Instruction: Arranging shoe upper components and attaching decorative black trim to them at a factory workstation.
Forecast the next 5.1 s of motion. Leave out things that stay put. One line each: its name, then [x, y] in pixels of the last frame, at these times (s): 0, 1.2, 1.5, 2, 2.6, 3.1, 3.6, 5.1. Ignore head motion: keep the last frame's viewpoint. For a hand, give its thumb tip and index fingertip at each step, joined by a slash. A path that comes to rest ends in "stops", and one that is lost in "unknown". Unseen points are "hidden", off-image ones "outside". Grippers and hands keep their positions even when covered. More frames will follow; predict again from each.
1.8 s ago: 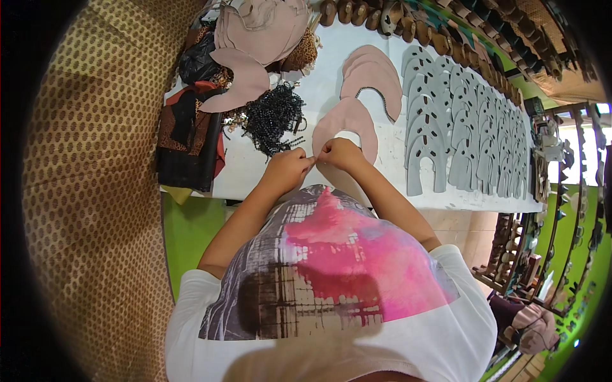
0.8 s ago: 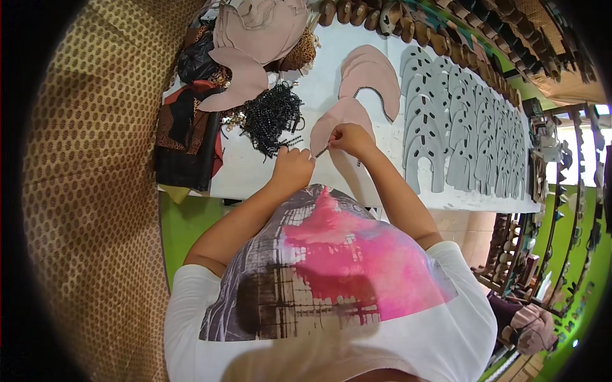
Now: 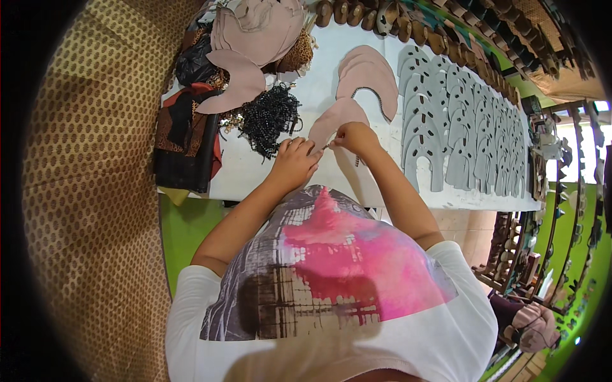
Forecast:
black beaded trim strip: [330, 145] [338, 130] [334, 130] [340, 129] stops
left hand: [315, 167]/[321, 154] [325, 156]/[327, 141] [326, 156]/[327, 140] [322, 146]/[326, 134] [321, 147]/[331, 133] [326, 147]/[330, 133] [322, 148]/[331, 133] [321, 149]/[331, 136]
right hand: [333, 145]/[341, 139] [339, 130]/[346, 127] [336, 129]/[342, 127] [344, 128]/[348, 127] stops

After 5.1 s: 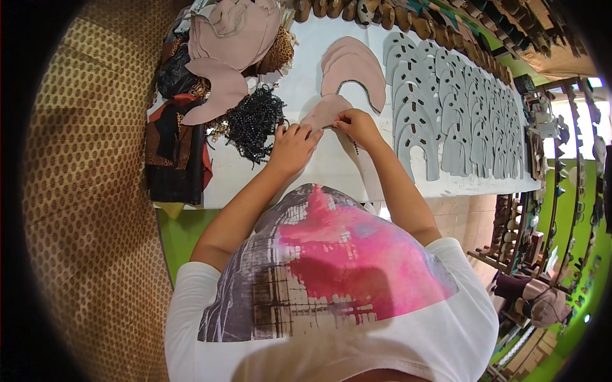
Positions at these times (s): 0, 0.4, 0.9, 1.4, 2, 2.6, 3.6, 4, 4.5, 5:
black beaded trim strip: [331, 127] [332, 127] [333, 126] [332, 128] [334, 128] [338, 129] [339, 129] [339, 129] [345, 135] [348, 139]
left hand: [312, 147]/[321, 132] [313, 147]/[320, 132] [313, 147]/[321, 132] [311, 146]/[321, 130] [321, 141]/[327, 127] [322, 139]/[328, 127] [323, 143]/[328, 129] [323, 143]/[328, 127] [335, 150]/[341, 130] [337, 152]/[344, 132]
right hand: [336, 124]/[339, 125] [338, 124]/[341, 124] [336, 124]/[340, 124] [337, 127]/[339, 125] [339, 130]/[341, 126] [348, 134]/[348, 133] [352, 134]/[352, 132] [350, 136]/[352, 134] [352, 140]/[352, 136] [354, 151]/[357, 148]

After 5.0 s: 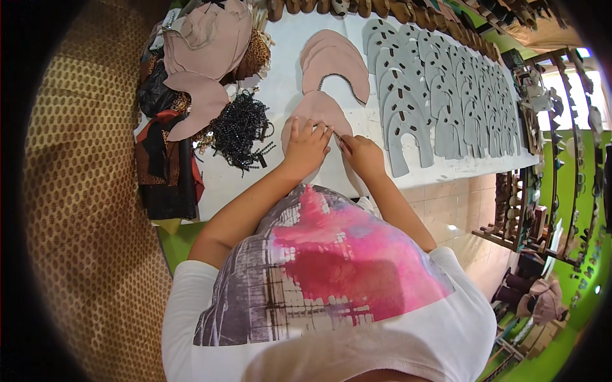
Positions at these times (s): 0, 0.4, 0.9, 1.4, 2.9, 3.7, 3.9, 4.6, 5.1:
pink U-shaped shoe upper: [318, 106] [319, 106] [319, 107] [320, 107] [336, 73] [334, 73] [334, 73] [334, 73] [332, 78]
black beaded trim strip: [336, 135] [335, 135] [334, 136] [330, 129] [337, 88] [335, 87] stops
left hand: [326, 148]/[330, 128] [328, 150]/[331, 129] [329, 152]/[331, 128] [328, 155]/[337, 135] [315, 116]/[307, 95] [315, 139]/[304, 114] [315, 138]/[303, 115] [309, 131]/[300, 111] [307, 69]/[293, 66]
right hand: [343, 145]/[345, 142] [343, 150]/[344, 146] [342, 154]/[345, 153] [346, 174]/[347, 152] [343, 118]/[348, 102] [330, 141]/[333, 122] [331, 140]/[333, 121] [336, 131]/[336, 115] [351, 68]/[360, 60]

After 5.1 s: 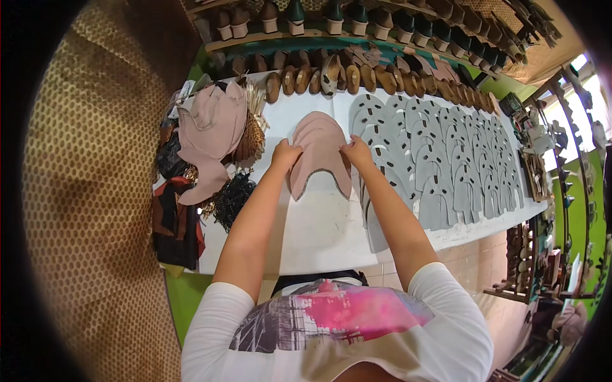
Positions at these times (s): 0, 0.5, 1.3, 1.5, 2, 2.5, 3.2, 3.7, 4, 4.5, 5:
pink U-shaped shoe upper: [320, 158] [320, 159] [329, 140] [322, 140] stops
black beaded trim strip: [322, 170] [321, 172] [330, 152] [324, 151] stops
stack of trimmed pink shoe uppers: [319, 138] [318, 138] [327, 121] [322, 120] stops
pink U-shaped shoe upper: [211, 174] [211, 174] [211, 174] [211, 174] [211, 174] [212, 172] [215, 172] [269, 169] [300, 182] [319, 168] [321, 169]
left hand: [299, 149]/[288, 145] [303, 156]/[298, 143] [309, 139]/[299, 123] [307, 148]/[299, 127] [230, 160]/[217, 146] [201, 183]/[200, 182] [206, 177]/[204, 173] [263, 166]/[269, 161] [263, 165]/[267, 162] [279, 178]/[282, 177] [310, 200]/[306, 182]
right hand: [339, 147]/[350, 136] [337, 150]/[342, 141] [348, 133]/[350, 127] [340, 146]/[340, 138] [295, 158]/[293, 151] [288, 177]/[286, 172] [283, 193]/[283, 189] [282, 175]/[286, 179] [320, 173]/[318, 170] [346, 181]/[352, 166] [324, 203]/[334, 179]

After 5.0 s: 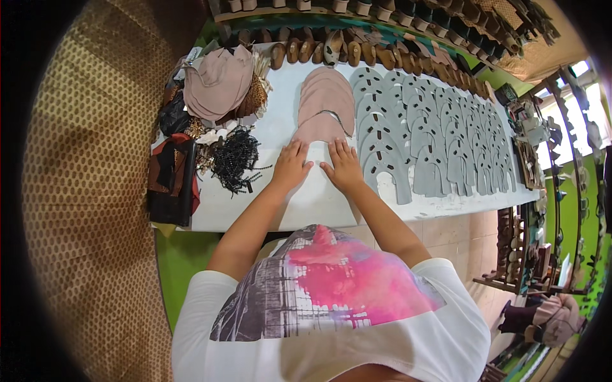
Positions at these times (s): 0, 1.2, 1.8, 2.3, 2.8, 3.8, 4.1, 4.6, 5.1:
black beaded trim strip: hidden hidden [264, 167] [257, 162] [257, 159] [226, 133] [229, 122] [273, 134] [303, 173]
left hand: [309, 161]/[305, 143] [306, 167]/[300, 150] [301, 181]/[300, 166] [283, 185]/[287, 173] [243, 163]/[246, 158] [226, 144]/[224, 132] [227, 128]/[230, 118] [252, 142]/[255, 141] [292, 174]/[291, 171]
right hand: [322, 164]/[333, 142] [330, 162]/[336, 145] [277, 164]/[278, 161] [261, 160]/[262, 160] [264, 153]/[265, 154] [224, 128]/[225, 129] [231, 117]/[231, 118] [295, 132]/[296, 134] [315, 168]/[315, 158]

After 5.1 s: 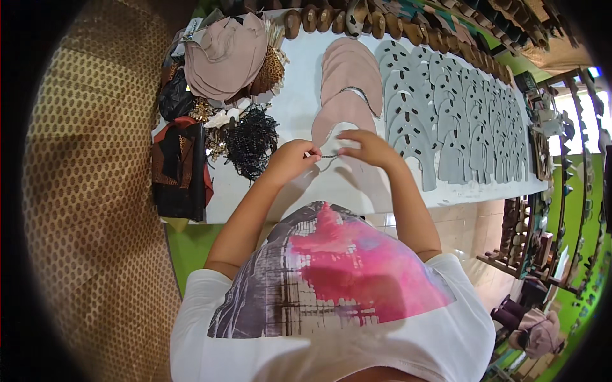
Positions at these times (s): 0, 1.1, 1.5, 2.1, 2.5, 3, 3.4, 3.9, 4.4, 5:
black beaded trim strip: [328, 156] [315, 148] [316, 148] [321, 144] [321, 144] [328, 138] [328, 136] [333, 129] [332, 127] [337, 123]
left hand: [315, 157]/[314, 154] [306, 155]/[309, 150] [312, 154]/[309, 154] [312, 154]/[308, 155] [312, 155]/[308, 154] [321, 163]/[322, 145] [323, 158]/[322, 145] [325, 154]/[326, 137] [323, 154]/[325, 137] [333, 147]/[331, 128]
right hand: [342, 151]/[340, 140] [318, 147]/[322, 146] [317, 148]/[321, 145] [327, 141]/[331, 139] [326, 142]/[330, 137] [333, 140]/[340, 136] [329, 135]/[336, 130] [337, 133]/[347, 128] [334, 125]/[340, 123] [340, 122]/[343, 118]

